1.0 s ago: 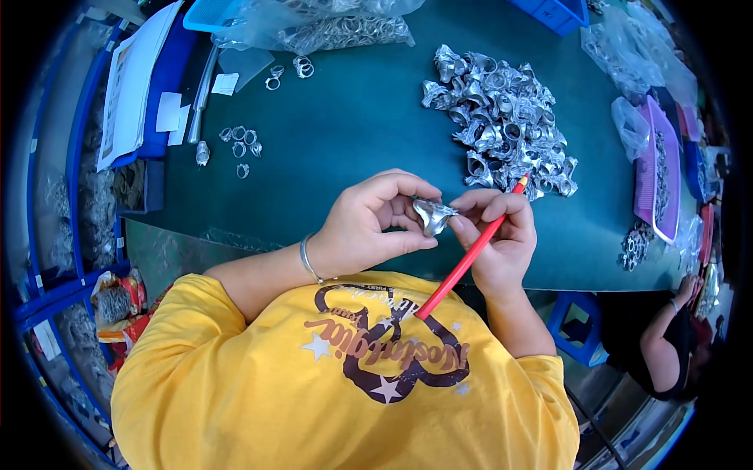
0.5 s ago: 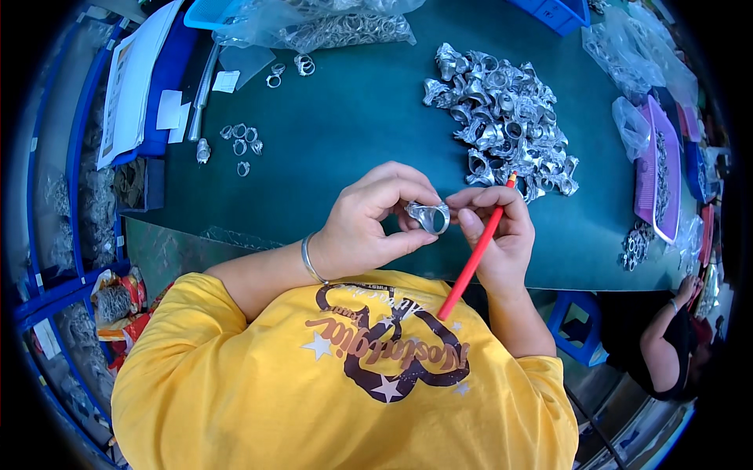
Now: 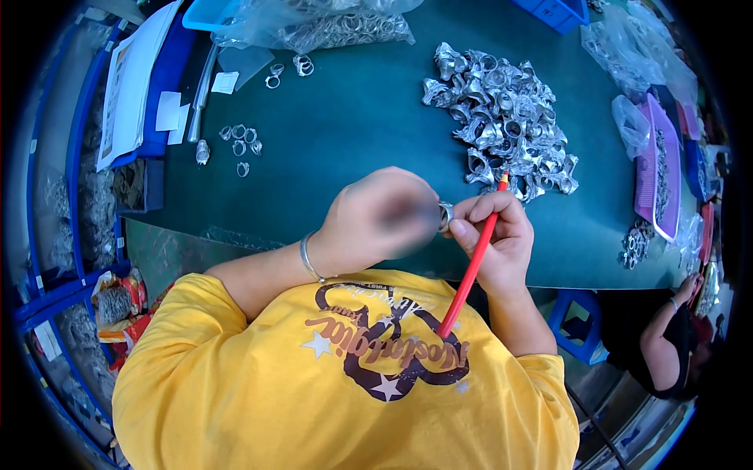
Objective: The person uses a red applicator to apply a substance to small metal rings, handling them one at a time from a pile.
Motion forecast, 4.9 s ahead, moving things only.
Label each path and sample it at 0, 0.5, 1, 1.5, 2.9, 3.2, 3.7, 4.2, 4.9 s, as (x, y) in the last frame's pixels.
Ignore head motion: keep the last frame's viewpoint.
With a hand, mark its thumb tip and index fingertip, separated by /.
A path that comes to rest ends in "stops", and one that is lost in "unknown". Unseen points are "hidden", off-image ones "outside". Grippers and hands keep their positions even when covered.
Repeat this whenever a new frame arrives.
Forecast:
red pencil-shaped applicator: (475, 258) (496, 250) (502, 253) (534, 264) (476, 259) (481, 259) (474, 257) (544, 282) (501, 358)
chunky silver ring: hidden (404, 208) (409, 207) (429, 212) (434, 213) (437, 211) (438, 212) (432, 213) (445, 227)
left hand: (418, 225)/(428, 203) outside (410, 212)/(400, 195) (428, 228)/(433, 172) (420, 197)/(427, 200) (414, 193)/(423, 197) (428, 231)/(433, 216) (427, 228)/(429, 224) (433, 237)/(436, 234)
right hand: (452, 227)/(474, 216) (480, 208)/(494, 202) (486, 213)/(500, 207) (516, 235)/(500, 207) (440, 237)/(474, 215) (449, 229)/(480, 213) (449, 228)/(471, 211) (539, 248)/(524, 235) (507, 326)/(504, 326)

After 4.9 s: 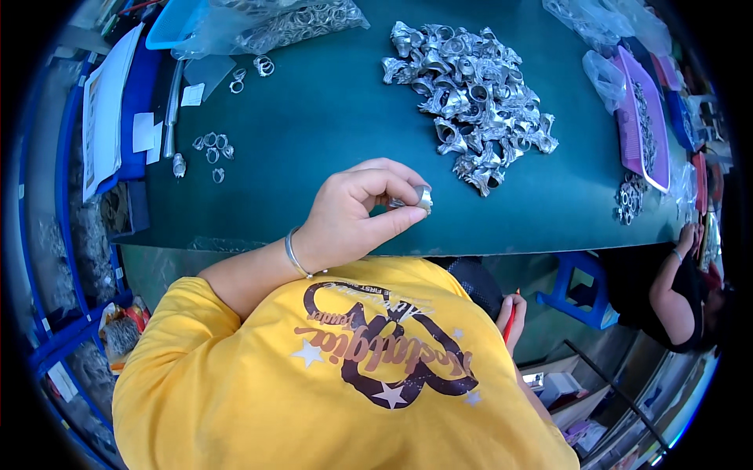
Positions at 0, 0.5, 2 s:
red pencil-shaped applicator: (507, 331) (581, 284) (486, 230)
left hand: (411, 212)/(413, 208) (419, 216)/(423, 211) (412, 215)/(409, 174)
right hand: (509, 298)/(505, 298) (583, 246)/(588, 218) (424, 218)/(461, 179)

